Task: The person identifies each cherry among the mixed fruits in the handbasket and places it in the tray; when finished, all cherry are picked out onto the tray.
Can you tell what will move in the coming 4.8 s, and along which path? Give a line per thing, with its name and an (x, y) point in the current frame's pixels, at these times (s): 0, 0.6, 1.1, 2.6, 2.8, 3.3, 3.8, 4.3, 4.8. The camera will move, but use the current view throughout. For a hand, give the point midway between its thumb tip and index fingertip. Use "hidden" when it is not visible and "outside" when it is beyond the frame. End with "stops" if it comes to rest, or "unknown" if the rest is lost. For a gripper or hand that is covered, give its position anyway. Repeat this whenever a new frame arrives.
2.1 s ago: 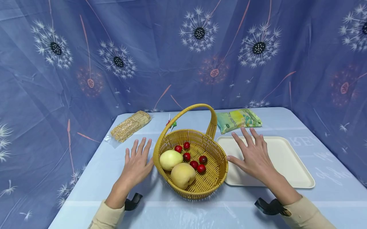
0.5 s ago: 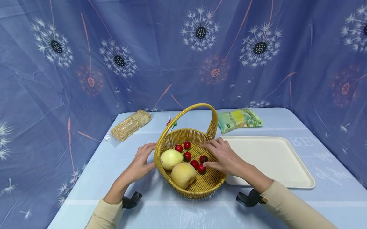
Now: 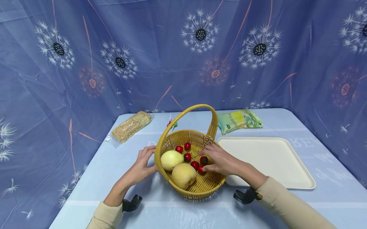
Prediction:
red cherry: (201, 170) (201, 170) (201, 169) (202, 164) (206, 161) (223, 151) (237, 149) (241, 152) (242, 156)
right hand: (200, 164) (200, 172) (200, 174) (200, 169) (204, 166) (221, 155) (236, 152) (241, 155) (242, 159)

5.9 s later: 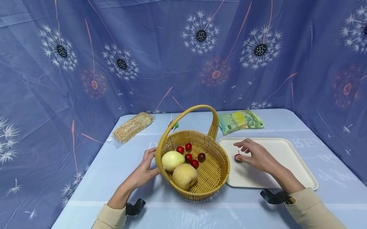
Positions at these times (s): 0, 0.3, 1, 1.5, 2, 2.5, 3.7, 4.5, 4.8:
dark red cherry: (201, 157) (201, 157) (201, 157) (201, 157) (202, 157) (202, 158) (217, 155) (247, 155) (249, 157)
right hand: (236, 152) (227, 149) (204, 153) (199, 156) (200, 161) (200, 164) (216, 159) (248, 157) (250, 159)

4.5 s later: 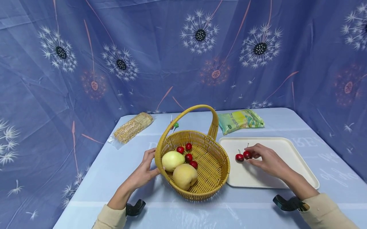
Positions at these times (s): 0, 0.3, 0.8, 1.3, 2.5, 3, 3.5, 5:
right hand: (248, 157) (251, 159) (250, 160) (249, 156) (204, 147) (191, 145) (185, 146) (186, 159)

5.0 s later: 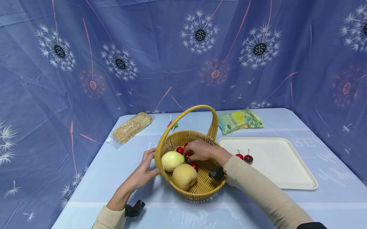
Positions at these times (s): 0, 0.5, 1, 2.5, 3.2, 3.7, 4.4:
red cherry with dark patch: (188, 156) (189, 144) (207, 137) (258, 154) (257, 157) hidden hidden
right hand: (186, 160) (188, 148) (206, 140) (259, 156) (258, 158) (251, 153) (221, 148)

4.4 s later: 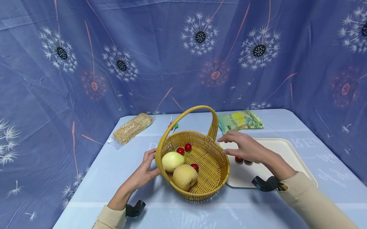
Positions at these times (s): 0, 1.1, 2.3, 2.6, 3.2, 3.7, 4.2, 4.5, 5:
red cherry: (194, 168) (194, 168) hidden hidden (193, 163) (195, 152) (210, 142) (224, 140) (241, 143)
right hand: (221, 148) (190, 150) (190, 168) (191, 169) (193, 167) (192, 153) (207, 144) (223, 142) (240, 144)

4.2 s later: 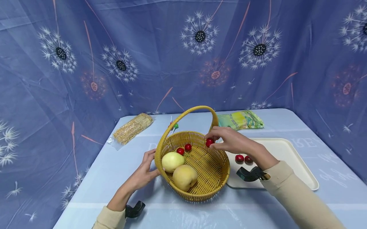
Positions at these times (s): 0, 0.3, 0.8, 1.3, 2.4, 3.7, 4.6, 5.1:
red cherry: (210, 142) (224, 140) (241, 144) (246, 148) (243, 151) hidden hidden (243, 151)
right hand: (207, 145) (223, 142) (240, 144) (245, 148) (244, 151) (227, 143) (192, 140) (184, 141)

